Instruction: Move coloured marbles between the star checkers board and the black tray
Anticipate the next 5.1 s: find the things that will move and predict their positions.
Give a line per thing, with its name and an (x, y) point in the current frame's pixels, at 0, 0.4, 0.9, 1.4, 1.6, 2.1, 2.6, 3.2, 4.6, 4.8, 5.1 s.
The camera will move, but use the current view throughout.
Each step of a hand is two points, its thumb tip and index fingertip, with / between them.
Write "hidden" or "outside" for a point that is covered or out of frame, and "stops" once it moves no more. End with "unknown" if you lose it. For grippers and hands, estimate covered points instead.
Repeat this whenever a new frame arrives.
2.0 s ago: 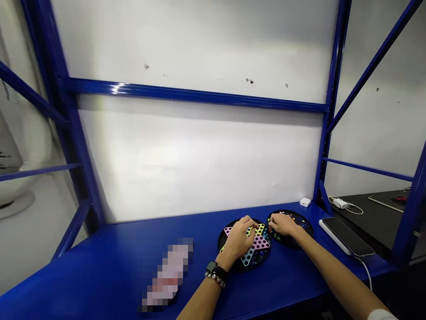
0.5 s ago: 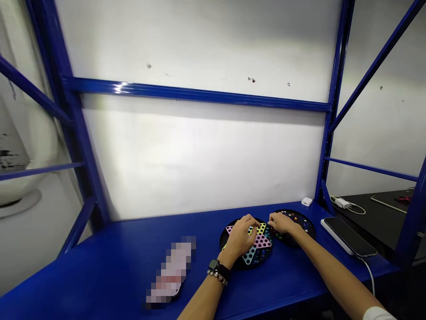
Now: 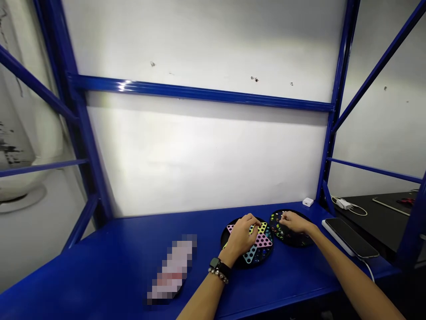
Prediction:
right hand: (280, 221)/(281, 224) (279, 228)/(280, 232) (281, 229)/(280, 228) (261, 219)/(262, 220) (266, 209)/(267, 214) (253, 225)/(252, 218) (247, 223)/(247, 215) (246, 214)/(249, 216) (266, 221)/(264, 219) (256, 218)/(255, 219) (274, 204)/(272, 210)

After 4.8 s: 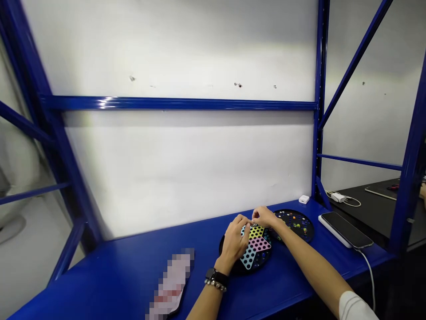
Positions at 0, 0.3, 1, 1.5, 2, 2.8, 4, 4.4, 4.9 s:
left hand: (249, 223)/(253, 227) (249, 225)/(254, 226) (252, 229)/(257, 229) (252, 230)/(257, 228) (254, 230)/(258, 229) (255, 231)/(258, 231) (255, 231)/(259, 233) (255, 230)/(258, 231) (229, 216)/(234, 217)
right hand: (254, 221)/(254, 222) (270, 205)/(269, 211) (269, 220)/(269, 222) (291, 202)/(294, 208) (290, 216)/(298, 217) (302, 230)/(307, 227) (269, 212)/(272, 211) (270, 211)/(272, 214) (232, 262)/(238, 260)

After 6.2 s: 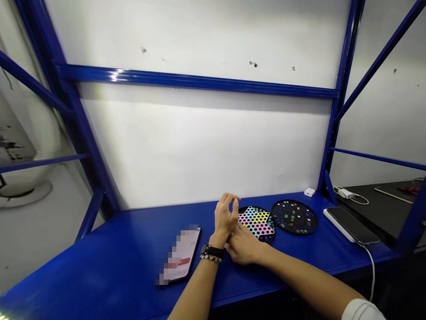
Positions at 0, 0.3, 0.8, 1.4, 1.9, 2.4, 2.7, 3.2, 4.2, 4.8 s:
left hand: (236, 199)/(241, 202) (236, 199)/(240, 202) (237, 199)/(241, 202) (241, 201)/(236, 216) (243, 204)/(242, 210) (259, 222)/(261, 202) (260, 222)/(263, 204) (258, 221)/(261, 207) (259, 219)/(261, 210) (259, 218)/(261, 211)

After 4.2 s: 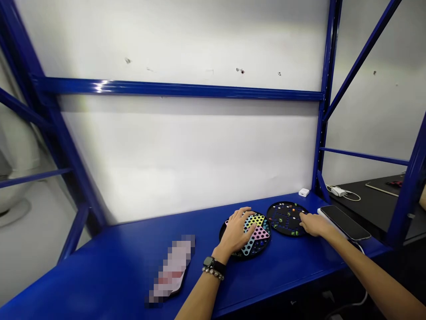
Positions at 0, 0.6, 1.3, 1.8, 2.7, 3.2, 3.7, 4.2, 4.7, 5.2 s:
left hand: (254, 224)/(256, 215) (254, 223)/(256, 216) (253, 222)/(256, 216) (254, 221)/(256, 216) (253, 220)/(256, 217) (253, 220)/(255, 216) (253, 220)/(255, 216) (270, 223)/(272, 222) (274, 221)/(276, 223) (229, 216)/(233, 213)
right hand: (301, 223)/(303, 223) (291, 197)/(292, 203) (289, 203)/(290, 206) (276, 211)/(277, 212) (269, 210)/(270, 215) (270, 218)/(272, 224) unknown

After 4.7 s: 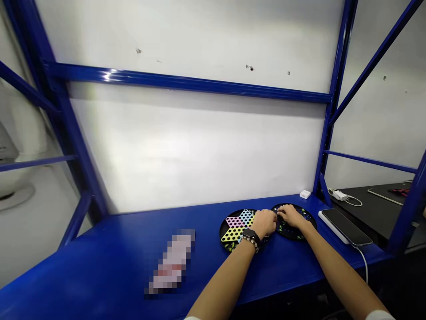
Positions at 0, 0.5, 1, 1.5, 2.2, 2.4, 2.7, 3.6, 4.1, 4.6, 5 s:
handful of green marbles: hidden hidden hidden hidden hidden hidden hidden hidden hidden (293, 197) (282, 203)
left hand: (274, 221)/(276, 223) (229, 213)/(233, 211) (227, 216)/(232, 213) (228, 216)/(232, 212) (228, 214)/(231, 212) (228, 214)/(231, 213) (229, 213)/(232, 212) (235, 218)/(239, 217) stops
right hand: (278, 212)/(276, 216) (241, 208)/(240, 212) (233, 215)/(233, 213) (231, 215)/(231, 215) (231, 212)/(229, 214) (230, 214)/(228, 215) (229, 220)/(227, 220) (298, 211)/(298, 207) (296, 210)/(296, 207) (293, 193)/(291, 195) (280, 203)/(282, 208)

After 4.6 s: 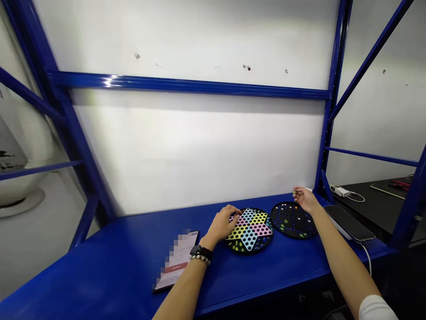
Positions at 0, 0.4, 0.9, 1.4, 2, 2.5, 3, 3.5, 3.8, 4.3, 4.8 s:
handful of green marbles: (295, 194) (284, 201) (283, 204) (283, 207) (285, 208) (290, 208) (296, 208) (302, 208) hidden hidden hidden
right hand: (294, 190)/(293, 192) (282, 200)/(285, 206) (273, 214)/(272, 214) (284, 208)/(285, 211) (283, 201)/(285, 208) (277, 226)/(281, 227) (277, 227)/(283, 234) (297, 193)/(297, 207) (292, 212)/(303, 222) (290, 228)/(296, 235) (290, 227)/(297, 236)

